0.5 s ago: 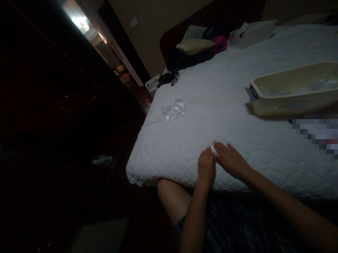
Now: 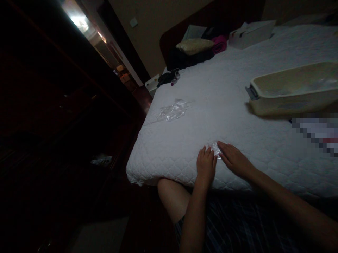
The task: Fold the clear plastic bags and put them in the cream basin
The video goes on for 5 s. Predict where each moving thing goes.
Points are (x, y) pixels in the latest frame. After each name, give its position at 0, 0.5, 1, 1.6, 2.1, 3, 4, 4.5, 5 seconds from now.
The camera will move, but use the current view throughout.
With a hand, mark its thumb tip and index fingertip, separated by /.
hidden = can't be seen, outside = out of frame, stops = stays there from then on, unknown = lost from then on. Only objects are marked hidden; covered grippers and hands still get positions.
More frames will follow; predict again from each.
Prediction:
small folded clear plastic bag: (215, 150) (217, 149) (216, 150) (218, 152) (220, 153) (223, 152) (224, 154) (230, 151) (282, 119)
left hand: (216, 157)/(215, 151) (216, 157)/(215, 151) (213, 158)/(214, 150) (212, 159)/(211, 148) (214, 157)/(215, 156) (221, 155)/(216, 156) (221, 157)/(217, 158) (226, 153)/(222, 155) (251, 131)/(252, 138)
right hand: (220, 155)/(216, 144) (226, 156)/(217, 148) (224, 158)/(216, 152) (226, 153)/(221, 152) (226, 153)/(223, 152) (227, 149)/(227, 151) (227, 148)/(227, 148) (233, 142)/(232, 143) (291, 106)/(286, 111)

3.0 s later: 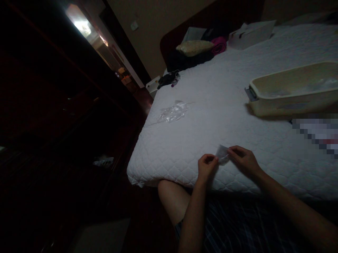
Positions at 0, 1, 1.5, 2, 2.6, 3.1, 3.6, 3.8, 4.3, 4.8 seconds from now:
small folded clear plastic bag: (222, 154) (224, 155) (229, 153) (281, 120) (324, 69) (317, 87) (315, 91) (313, 94) (308, 98) (308, 97)
left hand: (220, 157)/(215, 158) (220, 158)/(216, 159) (226, 155)/(222, 157) (251, 133)/(252, 139) (253, 136)/(255, 141) stops
right hand: (226, 150)/(227, 153) (227, 150)/(227, 149) (232, 143)/(231, 145) (290, 108)/(285, 112) (333, 55)/(330, 57) (319, 76)/(315, 78) (317, 85)/(309, 89) (312, 89)/(306, 92) (303, 97)/(311, 97) (302, 96)/(311, 96)

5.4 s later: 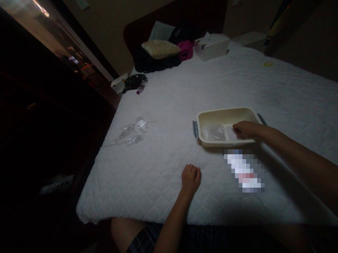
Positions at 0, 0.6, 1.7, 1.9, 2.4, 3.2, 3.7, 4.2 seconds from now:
crinkled clear plastic bag: hidden hidden (129, 139) (129, 139) (130, 140) (146, 171) (147, 186) (144, 193)
left hand: (197, 169)/(198, 173) (198, 168)/(198, 173) (159, 186)/(158, 179) (150, 173)/(149, 167) (140, 145)/(138, 139) (153, 169)/(155, 168) (154, 180)/(155, 179) (149, 190)/(153, 186)
right hand: (238, 136)/(239, 135) (238, 131)/(238, 133) (164, 176)/(162, 168) (164, 176)/(163, 168) (164, 174)/(163, 168) (164, 175)/(163, 168) (166, 175)/(166, 168) (161, 185)/(157, 178)

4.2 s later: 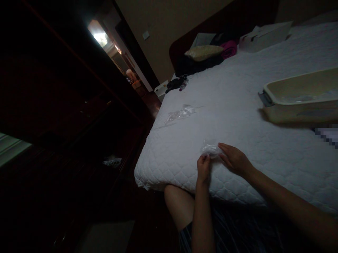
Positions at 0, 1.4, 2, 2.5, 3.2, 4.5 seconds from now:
crinkled clear plastic bag: (211, 150) (211, 152) (214, 154) (207, 146) (228, 176) (225, 172)
left hand: (210, 155)/(211, 155) (197, 153)/(195, 149) (201, 155)/(199, 150) (197, 160)/(198, 153) (215, 169)/(211, 153) (201, 157)/(206, 159)
right hand: (220, 155)/(216, 147) (227, 150)/(226, 148) (227, 159)/(226, 155) (224, 139)/(223, 141) (221, 161)/(222, 165) (229, 145)/(229, 146)

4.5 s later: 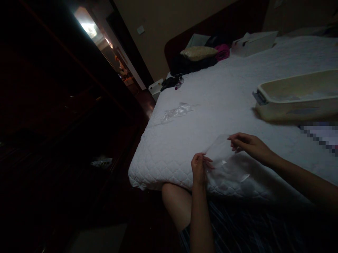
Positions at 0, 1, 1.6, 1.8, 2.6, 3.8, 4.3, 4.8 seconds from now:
crinkled clear plastic bag: (229, 166) (241, 162) (251, 162) (250, 160) (256, 143) (236, 148) (231, 150) (231, 150)
left hand: (202, 153)/(205, 156) (218, 153)/(219, 152) (231, 146)/(229, 149) (228, 141)/(226, 146) (231, 124)/(233, 129) (217, 145)/(211, 136) (218, 152)/(212, 142) (218, 153)/(212, 142)
right hand: (230, 139)/(229, 141) (239, 131)/(235, 131) (249, 132)/(248, 137) (256, 132)/(250, 137) (269, 122)/(268, 123) (232, 130)/(229, 126) (233, 141)/(226, 132) (240, 145)/(233, 139)

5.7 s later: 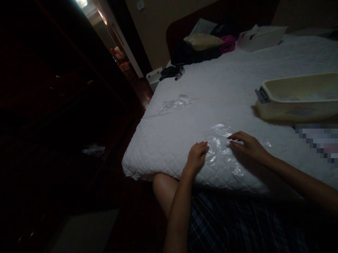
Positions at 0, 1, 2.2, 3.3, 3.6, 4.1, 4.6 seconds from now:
left hand: (207, 151)/(210, 148) (206, 155)/(210, 153) (211, 154)/(212, 150) (212, 156)/(214, 152) (216, 161)/(220, 157) (218, 162)/(220, 158) (219, 162)/(220, 160)
right hand: (231, 142)/(228, 140) (215, 163)/(210, 162) (220, 146)/(219, 139) (222, 146)/(219, 145) (232, 155)/(227, 153) (233, 165)/(226, 163) (233, 164)/(229, 163)

